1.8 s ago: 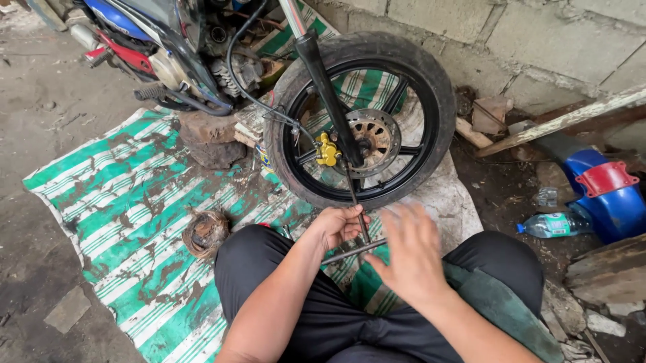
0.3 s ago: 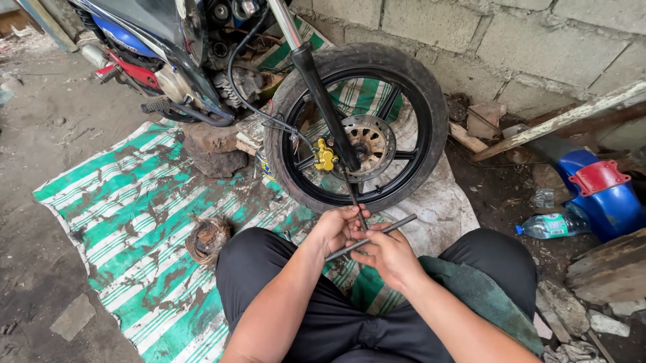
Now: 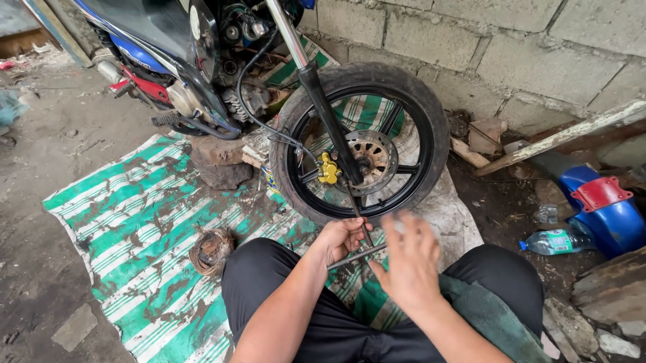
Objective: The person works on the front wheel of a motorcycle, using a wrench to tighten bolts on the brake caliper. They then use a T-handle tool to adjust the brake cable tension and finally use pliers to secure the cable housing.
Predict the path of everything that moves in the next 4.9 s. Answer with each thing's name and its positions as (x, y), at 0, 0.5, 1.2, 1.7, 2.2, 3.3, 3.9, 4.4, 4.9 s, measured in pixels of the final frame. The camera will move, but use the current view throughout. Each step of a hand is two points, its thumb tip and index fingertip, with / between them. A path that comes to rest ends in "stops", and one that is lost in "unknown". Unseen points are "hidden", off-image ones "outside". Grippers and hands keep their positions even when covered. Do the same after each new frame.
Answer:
T-handle socket wrench: (363, 227) (362, 229) (362, 224) (360, 221) (358, 219) (360, 225) (359, 218) stops
left hand: (363, 221)/(366, 221) (359, 220)/(368, 221) (362, 220)/(368, 219) (362, 220)/(365, 221) (362, 226)/(365, 226) (359, 215)/(356, 204) (407, 256)/(397, 225) (401, 222)/(403, 213) (351, 189)/(354, 190)
right hand: (370, 263)/(385, 217) (375, 245)/(374, 242) (358, 248)/(367, 246) (381, 274)/(354, 249) (364, 249)/(368, 235) (355, 247)/(357, 231) (362, 249)/(361, 245) (354, 259)/(353, 241) (360, 259)/(362, 222)

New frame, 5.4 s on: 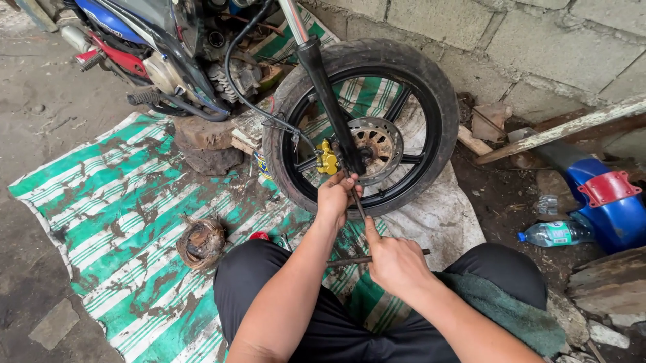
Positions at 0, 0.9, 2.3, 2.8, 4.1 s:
T-handle socket wrench: (360, 210) (359, 207) (354, 207) (355, 195) (353, 199)
left hand: (351, 179)/(349, 170) (348, 186)/(362, 184) (348, 185)/(355, 188) (354, 182)/(356, 194) (349, 185)/(354, 185)
right hand: (377, 260)/(369, 216) (371, 209)/(347, 214) (340, 278)/(344, 261) (367, 236)/(371, 226) (351, 275)/(356, 265)

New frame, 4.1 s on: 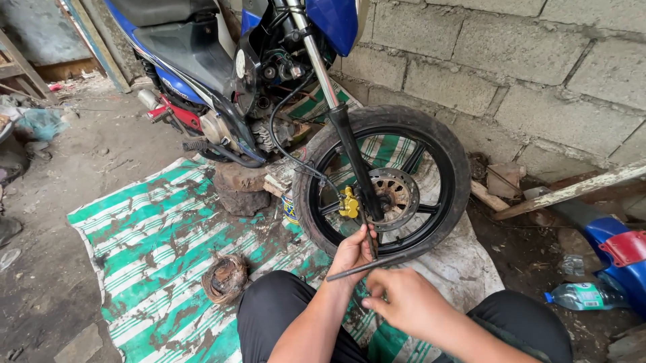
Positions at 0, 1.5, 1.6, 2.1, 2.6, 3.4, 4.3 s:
T-handle socket wrench: (369, 240) (364, 222) (365, 224) (368, 234) stops
left hand: (366, 226)/(371, 227) (370, 226)/(374, 226) (370, 228)/(375, 228) (319, 235)/(367, 228) (310, 242)/(364, 231) (310, 240)/(354, 222) (308, 239)/(350, 223)
right hand: (367, 304)/(372, 295) (371, 259)/(375, 261) (371, 258)/(374, 260) (369, 288)/(380, 267) (367, 279)/(378, 270) (365, 282)/(371, 269) (378, 279)/(373, 269)

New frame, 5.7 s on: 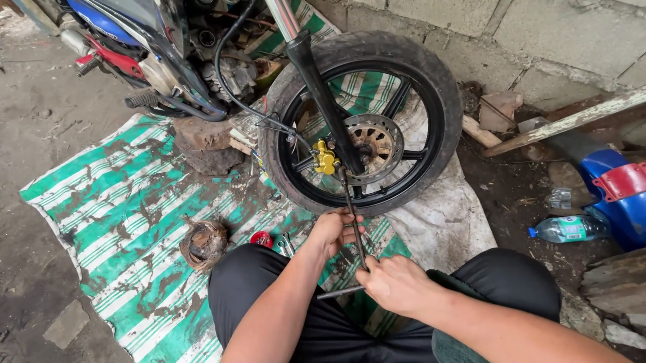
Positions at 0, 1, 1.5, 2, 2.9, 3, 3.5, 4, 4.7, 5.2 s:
T-handle socket wrench: (356, 232) (355, 229) (352, 229) (354, 219) (354, 213) (354, 213) (354, 225) (347, 220) (347, 215) (344, 205)
left hand: (351, 216)/(357, 211) (333, 201)/(358, 208) (288, 236)/(346, 219) (299, 231)/(342, 216) (318, 227)/(339, 224) (319, 226)/(340, 225) (342, 218)/(359, 223) (332, 215)/(355, 207) (327, 212)/(354, 206) (277, 215)/(317, 179)
right hand: (367, 283)/(370, 279) (370, 279)/(365, 268) (358, 278)/(365, 266) (375, 280)/(369, 268) (369, 280)/(362, 267) (371, 280)/(364, 267) (367, 284)/(351, 240) (367, 274)/(348, 224) (365, 269)/(347, 219) (368, 254)/(350, 202)

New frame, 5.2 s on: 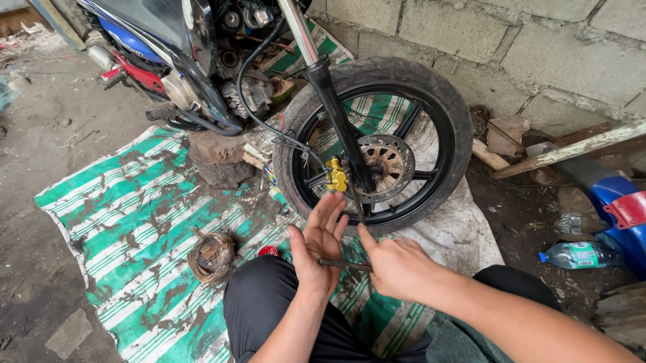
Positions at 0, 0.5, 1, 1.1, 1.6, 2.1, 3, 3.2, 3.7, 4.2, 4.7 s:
T-handle socket wrench: (362, 224) (364, 219) (361, 212) (360, 212) (360, 220) (318, 271) (199, 270) (208, 277) (209, 252) stops
left hand: (291, 230)/(330, 197) (271, 241)/(314, 226) (266, 254)/(309, 244) (265, 253)/(308, 245) (259, 238)/(310, 227) (334, 248)/(314, 231) (203, 270)/(200, 262) (211, 270)/(199, 269) (253, 197)/(247, 199) (310, 177)/(304, 171) (304, 161)/(302, 158)
right hand: (378, 273)/(361, 220) (374, 278)/(347, 229) (373, 292)/(379, 271) (376, 284)/(379, 273) (364, 283)/(369, 274) (361, 345)/(360, 325) (230, 276)/(206, 275) unknown

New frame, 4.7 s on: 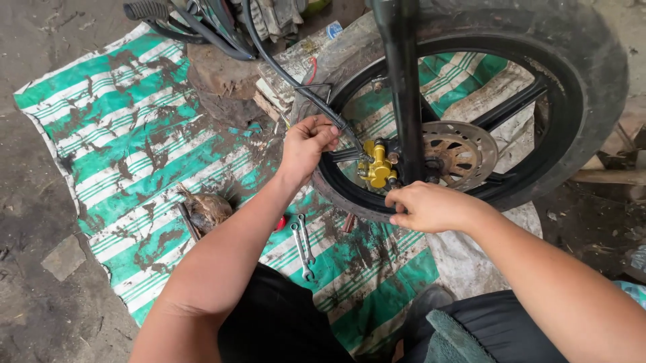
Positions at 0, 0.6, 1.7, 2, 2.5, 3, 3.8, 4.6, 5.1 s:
black brake hose with metal clamp: (281, 73) (279, 73) (275, 71) (275, 70) (273, 52) (280, 45) stops
left hand: (335, 130)/(334, 122) (333, 132)/(330, 121) (355, 119)/(336, 106) (343, 117)/(331, 102) (350, 97)/(335, 68) (356, 102)/(344, 61) (350, 100)/(343, 71) (356, 99)/(345, 65) (362, 97)/(354, 66)
right hand: (396, 218)/(390, 207) (397, 210)/(393, 206) (394, 174)/(387, 171) (399, 175)/(392, 173) (397, 176)/(390, 173) (391, 144)/(389, 133) (374, 91)/(382, 88) (376, 92)/(379, 86) (378, 88)/(385, 91)

